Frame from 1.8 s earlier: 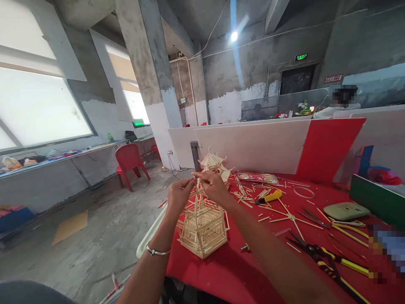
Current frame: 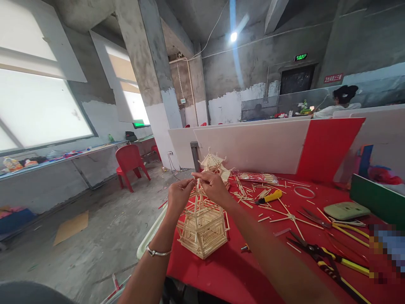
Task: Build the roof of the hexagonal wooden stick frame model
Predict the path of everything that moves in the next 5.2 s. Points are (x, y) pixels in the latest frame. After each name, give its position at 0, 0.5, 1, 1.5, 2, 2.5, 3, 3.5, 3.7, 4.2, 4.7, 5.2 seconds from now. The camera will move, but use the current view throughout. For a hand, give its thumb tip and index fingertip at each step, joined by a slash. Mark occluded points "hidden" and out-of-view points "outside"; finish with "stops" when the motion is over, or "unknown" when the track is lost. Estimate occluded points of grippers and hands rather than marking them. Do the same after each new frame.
right hand: (203, 182)/(190, 175) (204, 182)/(190, 175) (203, 182)/(189, 175) (203, 182)/(190, 174) (196, 190)/(196, 189) (195, 189)/(197, 192) (196, 189)/(199, 195) (197, 188)/(203, 196) stops

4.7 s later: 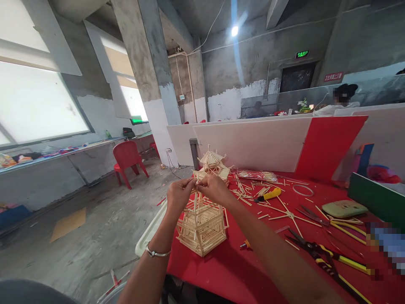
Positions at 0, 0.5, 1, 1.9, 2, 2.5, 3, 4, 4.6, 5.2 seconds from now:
left hand: (194, 180)/(197, 183) (194, 180)/(197, 182) (194, 180)/(197, 182) (195, 179)/(197, 182) (191, 176)/(196, 183) (188, 174)/(196, 184) (192, 187)/(198, 182) stops

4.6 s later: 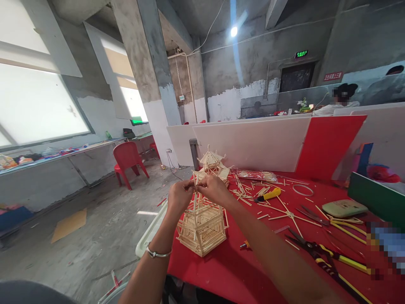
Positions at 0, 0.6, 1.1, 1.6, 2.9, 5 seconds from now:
hexagonal wooden stick frame model: (202, 223) (202, 223) (202, 223) (201, 223) (202, 224) (202, 201)
right hand: (195, 187)/(200, 194) (195, 187)/(202, 195) (195, 187)/(199, 193) (195, 187)/(200, 194) (195, 187)/(201, 195) (328, 204)/(317, 184)

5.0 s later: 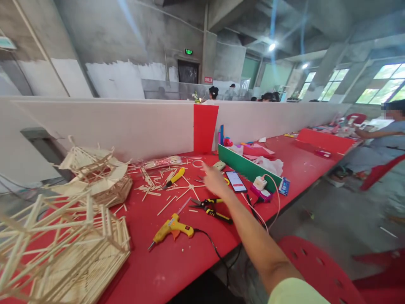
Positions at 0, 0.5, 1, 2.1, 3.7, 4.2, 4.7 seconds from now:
hexagonal wooden stick frame model: (60, 252) (36, 270) outside outside (58, 280) (55, 282) (60, 278)
right hand: (208, 176)/(201, 163) (231, 178)/(232, 170) (113, 184)/(101, 174) outside/(6, 251) (115, 209)/(113, 207) (101, 219)/(89, 234) (111, 205)/(106, 216)

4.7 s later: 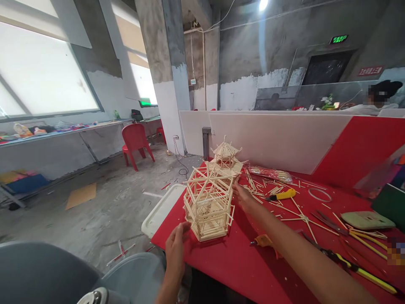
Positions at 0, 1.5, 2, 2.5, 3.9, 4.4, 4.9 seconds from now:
left hand: (183, 223)/(189, 223) (178, 210)/(186, 206) (178, 212)/(185, 208) (168, 205)/(173, 197) (182, 188)/(188, 182) (189, 188)/(189, 181) (188, 185)/(189, 179)
right hand: (233, 181)/(227, 186) (232, 192)/(227, 196) (234, 193)/(228, 195) (237, 191)/(233, 188) (236, 183)/(231, 175) (235, 184)/(230, 176) (235, 186)/(228, 178)

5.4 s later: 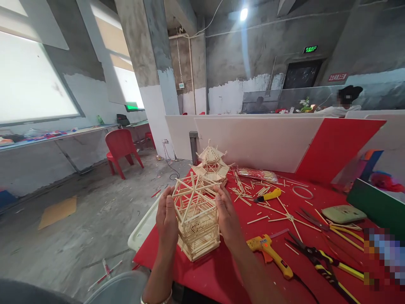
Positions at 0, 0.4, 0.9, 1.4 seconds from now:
left hand: (170, 196)/(171, 188) (166, 195)/(169, 188) (149, 184)/(157, 181) (155, 195)/(162, 195)
right hand: (218, 195)/(213, 187) (221, 193)/(216, 185) (216, 164)/(217, 163) (209, 164)/(210, 163)

